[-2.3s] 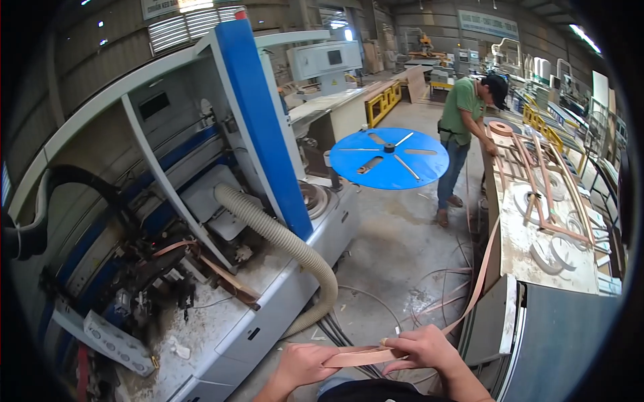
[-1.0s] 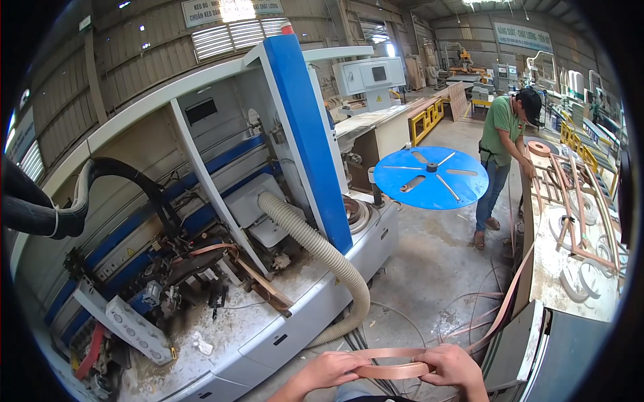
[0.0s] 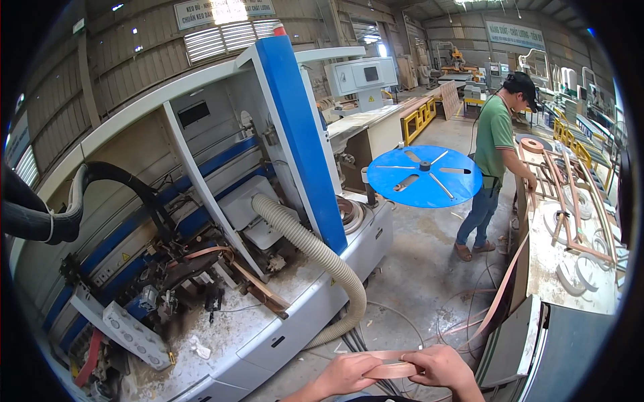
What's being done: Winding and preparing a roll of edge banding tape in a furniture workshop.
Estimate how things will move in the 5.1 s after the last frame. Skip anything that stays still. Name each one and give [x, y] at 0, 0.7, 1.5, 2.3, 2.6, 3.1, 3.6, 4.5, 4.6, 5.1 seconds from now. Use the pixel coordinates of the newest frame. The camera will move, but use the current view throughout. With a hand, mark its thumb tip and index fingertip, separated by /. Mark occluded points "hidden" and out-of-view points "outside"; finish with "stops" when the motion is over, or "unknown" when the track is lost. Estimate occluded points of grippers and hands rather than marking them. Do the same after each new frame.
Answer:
left hand: [376, 379]/[380, 364] [375, 376]/[369, 374] [372, 376]/[366, 374] [348, 376]/[340, 373] [353, 377]/[343, 376] [373, 383]/[379, 368] [382, 383]/[393, 366] [383, 380]/[387, 364] [380, 383]/[384, 369] [381, 388]/[378, 377]
right hand: [406, 377]/[404, 362] [411, 379]/[413, 371] [410, 379]/[409, 372] [407, 381]/[411, 366] [407, 383]/[411, 373] [411, 380]/[418, 373] [412, 378]/[416, 369] [407, 377]/[411, 363] [407, 378]/[411, 364] [414, 374]/[415, 366]

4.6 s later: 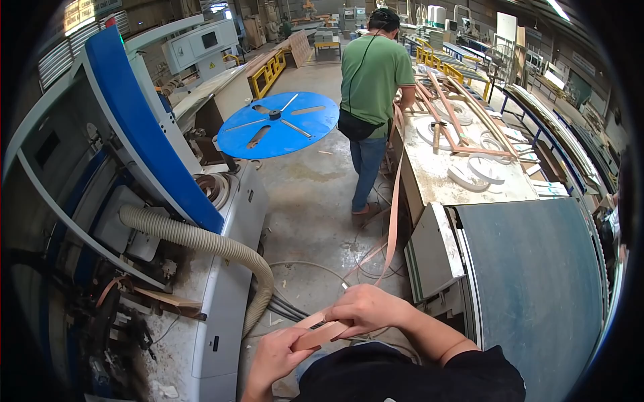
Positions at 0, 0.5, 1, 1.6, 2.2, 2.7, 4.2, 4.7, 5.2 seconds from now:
coil of pinkish wood-grain edge banding tape: [320, 328] [309, 321] [307, 322] [310, 334] [322, 336] [304, 325] stops
left hand: [315, 349]/[309, 333] [319, 353]/[308, 345] [320, 353]/[302, 352] [298, 369]/[282, 365] [323, 350]/[310, 339] [292, 351]/[290, 342] [285, 352]/[286, 334] [310, 356]/[298, 333] [298, 355]/[286, 341]

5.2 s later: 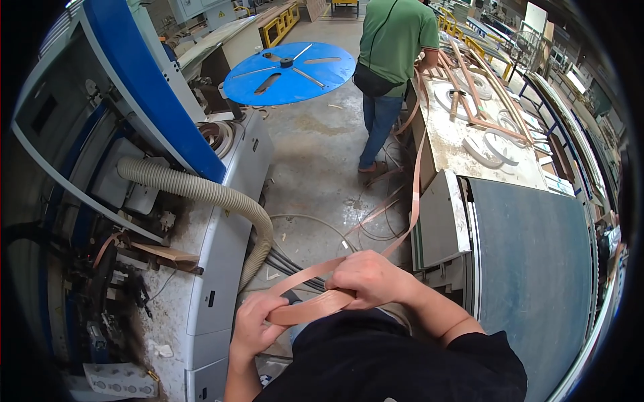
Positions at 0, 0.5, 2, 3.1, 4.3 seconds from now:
coil of pinkish wood-grain edge banding tape: [308, 291] [297, 302] [306, 304] [301, 307] [309, 298]
left hand: [297, 320]/[285, 304] [279, 328]/[273, 313] [282, 330]/[279, 311] [277, 316]/[260, 315] [255, 319]/[262, 299]
right hand: [336, 299]/[335, 287] [335, 312]/[320, 290] [338, 312]/[332, 293] [337, 310]/[331, 293] [348, 303]/[351, 290]

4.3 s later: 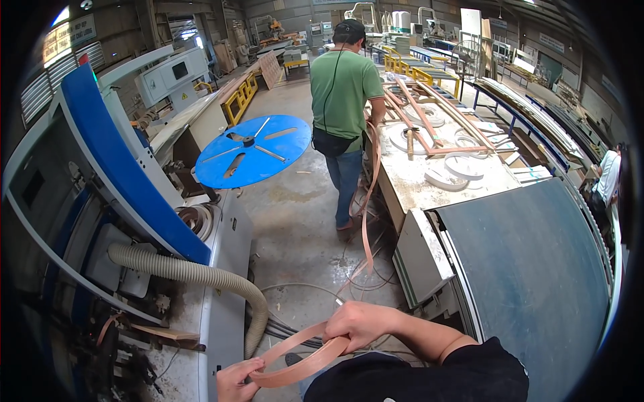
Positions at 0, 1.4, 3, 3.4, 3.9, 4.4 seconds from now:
left hand: [257, 380]/[260, 362] [299, 381]/[287, 369] [298, 387]/[280, 373] [300, 385]/[287, 366] [295, 390]/[282, 363] [284, 381]/[281, 363]
right hand: [334, 352]/[335, 341] [324, 362]/[324, 350] [330, 359]/[327, 349] [323, 364]/[328, 351] [329, 361]/[332, 347] [329, 354]/[332, 343]

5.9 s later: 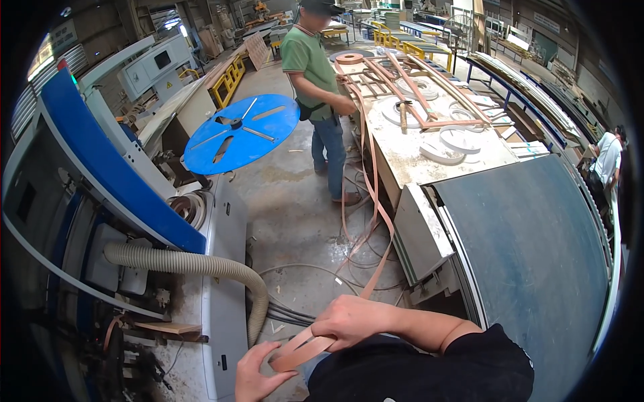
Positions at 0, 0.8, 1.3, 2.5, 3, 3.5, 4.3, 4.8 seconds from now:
coil of pinkish wood-grain edge banding tape: [301, 348] [304, 346] [308, 356] [309, 349] [312, 351] [315, 337] [304, 330] [301, 329]
left hand: [296, 367]/[283, 348] [312, 363]/[297, 352] [312, 373]/[298, 354] [318, 370]/[304, 355] [320, 369]/[308, 358] [322, 363]/[308, 354] stops

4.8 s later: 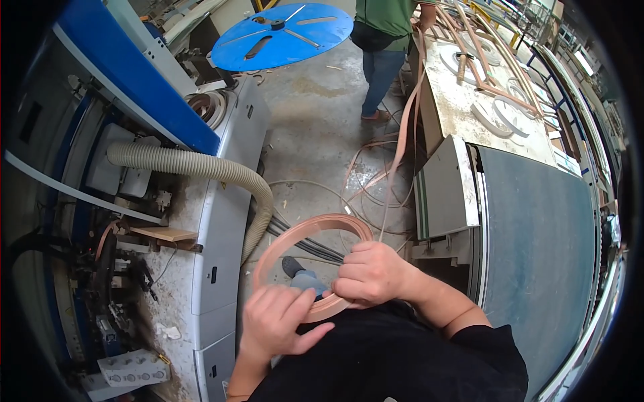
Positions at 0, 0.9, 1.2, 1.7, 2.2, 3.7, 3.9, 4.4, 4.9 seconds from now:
coil of pinkish wood-grain edge banding tape: [312, 267] [307, 273] [310, 277] [304, 285] [311, 272] [309, 289] [304, 286] [292, 279] [265, 257]
left hand: [328, 313]/[309, 302] [317, 318]/[283, 308] [306, 322]/[272, 305] [308, 327]/[283, 308] [288, 304]/[286, 289] [290, 324]/[288, 307] [277, 328]/[277, 310] [275, 326]/[267, 302] [256, 288]/[249, 273]
right hand: [339, 294]/[351, 286] [324, 309]/[327, 294] [325, 308]/[326, 293] [332, 307]/[334, 291] [336, 298]/[340, 282] [324, 313]/[330, 300] [328, 316]/[335, 304] [303, 312]/[310, 299] [266, 283]/[275, 276]

